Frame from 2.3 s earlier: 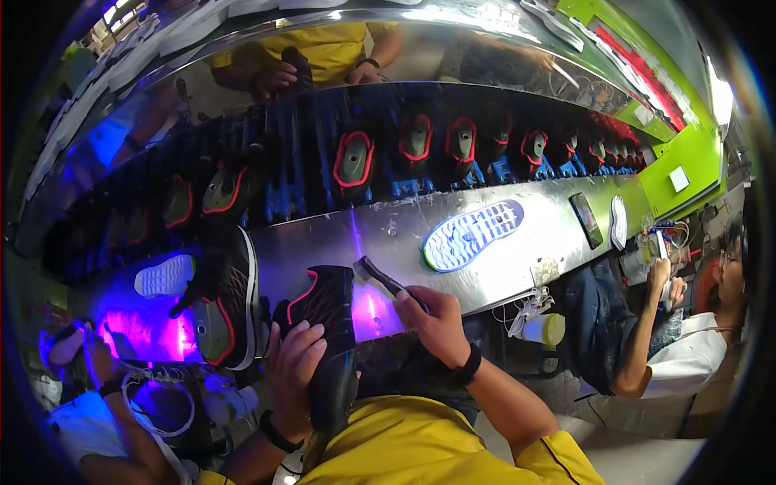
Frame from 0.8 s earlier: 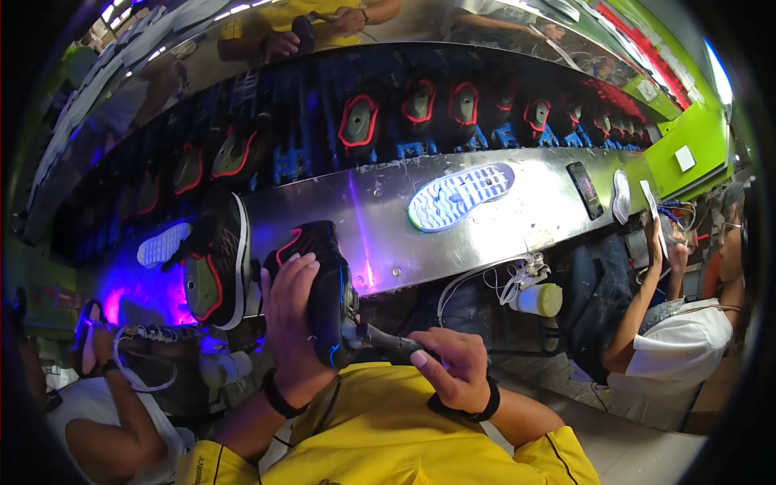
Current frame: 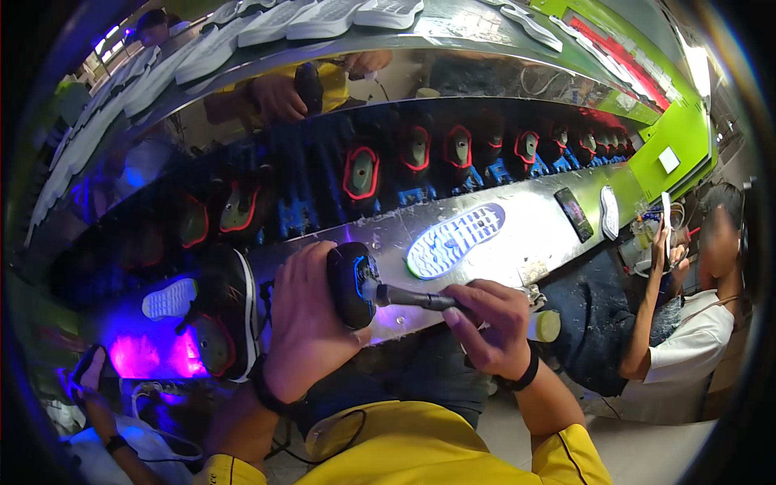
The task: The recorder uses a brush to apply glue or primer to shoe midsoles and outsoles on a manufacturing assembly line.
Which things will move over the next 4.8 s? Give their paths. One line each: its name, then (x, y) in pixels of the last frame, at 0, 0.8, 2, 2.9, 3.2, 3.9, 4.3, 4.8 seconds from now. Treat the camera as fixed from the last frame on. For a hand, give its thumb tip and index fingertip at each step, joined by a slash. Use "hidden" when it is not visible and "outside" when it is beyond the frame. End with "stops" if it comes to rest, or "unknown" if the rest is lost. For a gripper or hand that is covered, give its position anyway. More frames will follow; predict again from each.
black-handled glue brush: (410, 298) (361, 297) (409, 312) (452, 345) (457, 326) (470, 305) (480, 311) (464, 296)
black shoe upper with red collar: (349, 285) (300, 242) (359, 361) (349, 334) (359, 330) (361, 345) (366, 349) (397, 347)
left hand: (357, 314)/(340, 246) (314, 301)/(287, 215) (350, 381)/(320, 296) (311, 298)/(307, 266) (309, 294)/(329, 289) (350, 363)/(374, 357) (360, 371)/(389, 384) (366, 343)/(396, 345)
right hand: (447, 312)/(445, 291) (382, 314)/(380, 303) (443, 333)/(440, 321) (501, 352)/(497, 331) (512, 326)/(511, 305) (525, 299)/(514, 268) (520, 310)/(507, 284) (494, 299)/(486, 295)

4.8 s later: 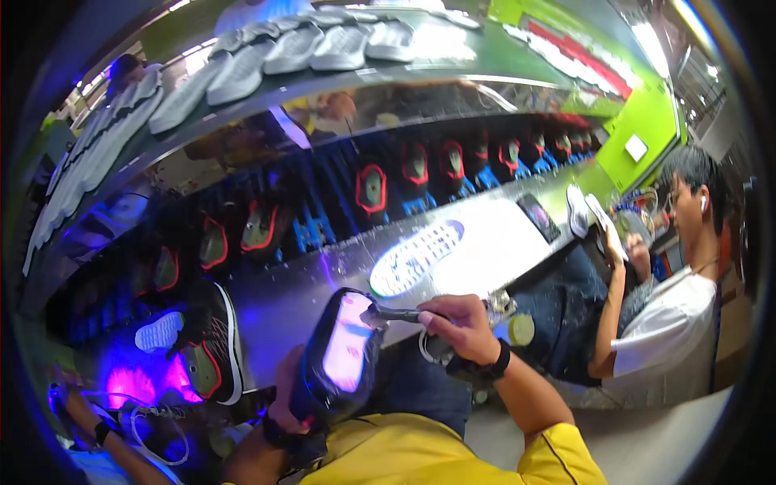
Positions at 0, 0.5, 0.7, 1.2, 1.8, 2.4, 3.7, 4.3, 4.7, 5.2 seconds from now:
black-handled glue brush: (395, 314) (428, 273) (428, 273) (420, 274) (414, 300) (414, 329) (329, 315) (296, 321) (297, 357) (292, 379)
black shoe upper with red collar: (337, 358) (286, 234) (299, 198) stops
black shoe upper with red collar: (213, 242) (213, 242) (213, 242) (196, 241) (187, 275) (291, 349) (212, 346) (241, 383) stops
left hand: (316, 354)/(344, 356) (314, 240)/(311, 214) (333, 193)/(320, 167) (249, 222)/(241, 206) (211, 261)/(194, 221) (285, 362)/(306, 314) (265, 364)/(223, 311) (279, 405)/(247, 384) stops
right hand: (421, 317)/(417, 313) (444, 290)/(438, 293) (444, 286)/(437, 295) (437, 292)/(432, 307) (430, 319)/(422, 322) (430, 348)/(422, 347) (346, 333)/(349, 329) (311, 332)/(315, 333) (313, 362)/(315, 361) (314, 385)/(317, 385)

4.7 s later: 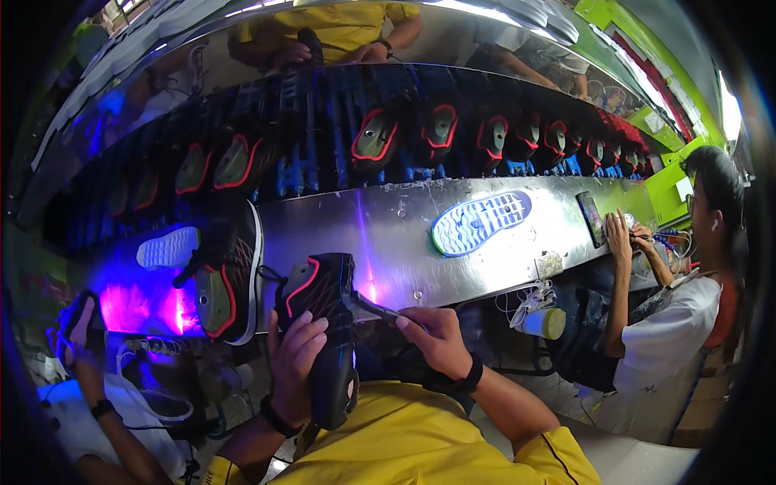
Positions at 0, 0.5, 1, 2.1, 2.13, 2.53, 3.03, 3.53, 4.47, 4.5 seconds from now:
black-handled glue brush: (378, 310) (375, 335) (402, 362) (394, 249) (392, 247) (371, 232) (359, 236) (377, 240) (390, 243) (388, 245)
black shoe upper with red collar: (325, 336) (323, 333) (334, 326) (342, 240) (341, 237) (318, 215) (306, 212) (292, 218) (340, 299) (339, 300)
left hand: (349, 363)/(323, 339) (346, 361)/(320, 334) (362, 345)/(337, 303) (350, 278)/(340, 210) (352, 278)/(344, 210) (335, 266)/(322, 203) (323, 260)/(309, 189) (307, 261)/(266, 178) (337, 360)/(318, 263) (336, 360)/(317, 263)
right hand: (398, 319)/(396, 318) (403, 347)/(401, 346) (428, 378)/(425, 365) (433, 270)/(430, 253) (428, 267)/(424, 251) (397, 253)/(397, 236) (379, 256)/(377, 242) (391, 262)/(386, 259) (422, 271)/(424, 264) (421, 272)/(423, 264)

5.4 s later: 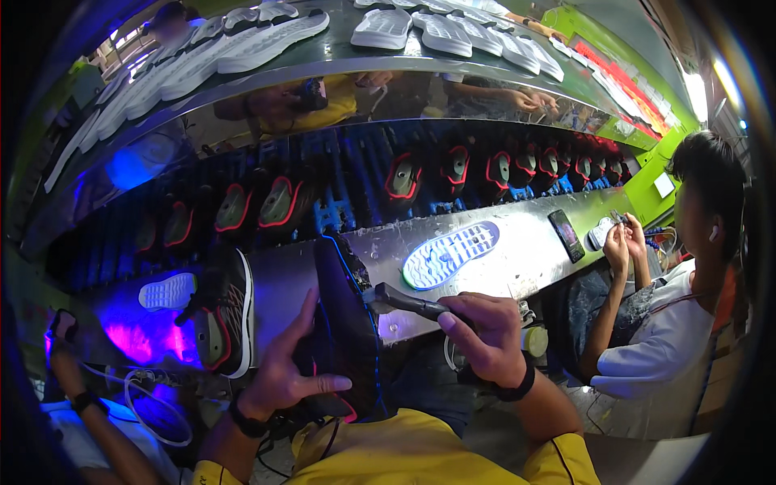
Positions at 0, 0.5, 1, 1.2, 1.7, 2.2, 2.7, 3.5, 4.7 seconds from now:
black-handled glue brush: (406, 303) (401, 300) (389, 298) (385, 307) (372, 323) (362, 313) (356, 344) (366, 369) (323, 327)
black shoe upper with red collar: (347, 330) (341, 330) (337, 333) (332, 334) (317, 338) (308, 338) (293, 339) (276, 330) (254, 330)
left hand: (350, 387)/(317, 288) (343, 385)/(311, 284) (339, 390)/(309, 288) (332, 390)/(301, 287) (314, 379)/(290, 280) (302, 370)/(288, 284) (286, 356)/(278, 278) (259, 306)/(264, 267) (252, 342)/(279, 342)
right hand: (443, 319)/(438, 307) (432, 321)/(430, 308) (429, 317)/(428, 304) (423, 326)/(421, 311) (401, 343)/(398, 328) (392, 340)/(392, 325) (387, 363)/(386, 349) (405, 383)/(406, 367) (376, 338)/(370, 303)

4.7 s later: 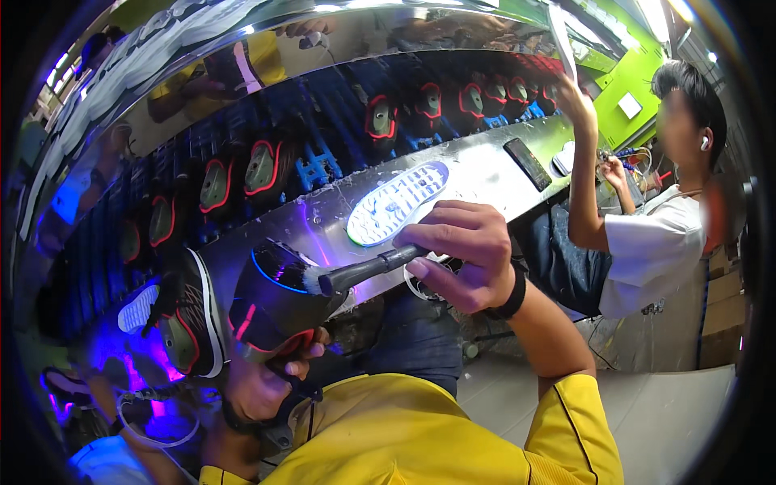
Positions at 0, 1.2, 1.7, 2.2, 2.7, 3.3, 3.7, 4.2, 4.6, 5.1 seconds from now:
black-handled glue brush: (361, 270) (368, 276) (423, 232) (444, 246) (429, 245) (407, 267) (362, 282) (338, 300) (276, 302) (265, 315)
black shoe upper with red collar: (276, 303) (272, 276) (277, 213) (322, 137) stops
black shoe upper with red collar: (216, 186) (216, 186) (216, 186) (216, 186) (216, 186) (200, 207) (190, 286) (189, 324) (212, 364) (220, 367)
left hand: (278, 317)/(304, 309) (288, 288)/(278, 215) (294, 244)/(271, 168) (338, 128)/(321, 113) (303, 129)/(296, 123) (210, 178)/(211, 174) (195, 285)/(189, 252) (235, 338)/(172, 284) (255, 383)/(204, 359) (257, 387)/(215, 372)
right hand: (417, 268)/(403, 234) (389, 284)/(392, 279) (435, 254)/(425, 257) (456, 266)/(447, 273) (439, 267)/(433, 282) (422, 290)/(413, 299) (382, 306)/(375, 314) (349, 324)/(355, 318) (293, 315)/(301, 318) (278, 324)/(284, 325)

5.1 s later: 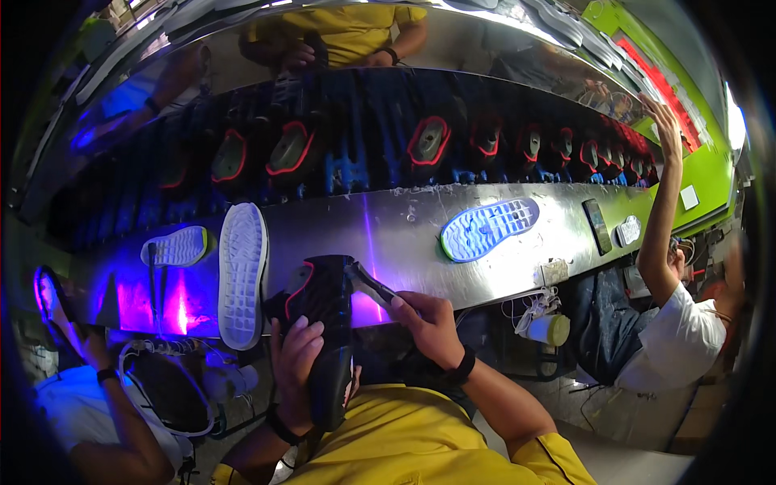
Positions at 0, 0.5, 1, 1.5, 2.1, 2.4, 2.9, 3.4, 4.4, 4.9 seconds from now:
black-handled glue brush: (376, 286) (374, 307) (392, 352) (445, 357) (429, 257) (391, 247) (382, 263) (419, 237) (444, 305) (471, 330)
black shoe upper with red collar: (323, 336) (321, 334) (327, 331) (368, 310) (365, 243) (336, 212) (317, 200) (350, 298) (380, 306) (372, 288)
left hand: (356, 366)/(322, 341) (353, 369)/(318, 340) (367, 363)/(329, 318) (396, 332)/(370, 270) (368, 283)/(358, 205) (354, 267)/(341, 188) (321, 269)/(293, 175) (355, 338)/(322, 240) (377, 332)/(348, 243) (369, 273)/(342, 213)
right hand: (395, 300)/(391, 303) (399, 322)/(395, 325) (417, 369)/(412, 360) (472, 374)/(471, 357) (460, 276)/(455, 258) (414, 266)/(410, 251) (401, 280)/(399, 274) (450, 262)/(444, 260) (474, 323)/(470, 309) (509, 343)/(503, 328)

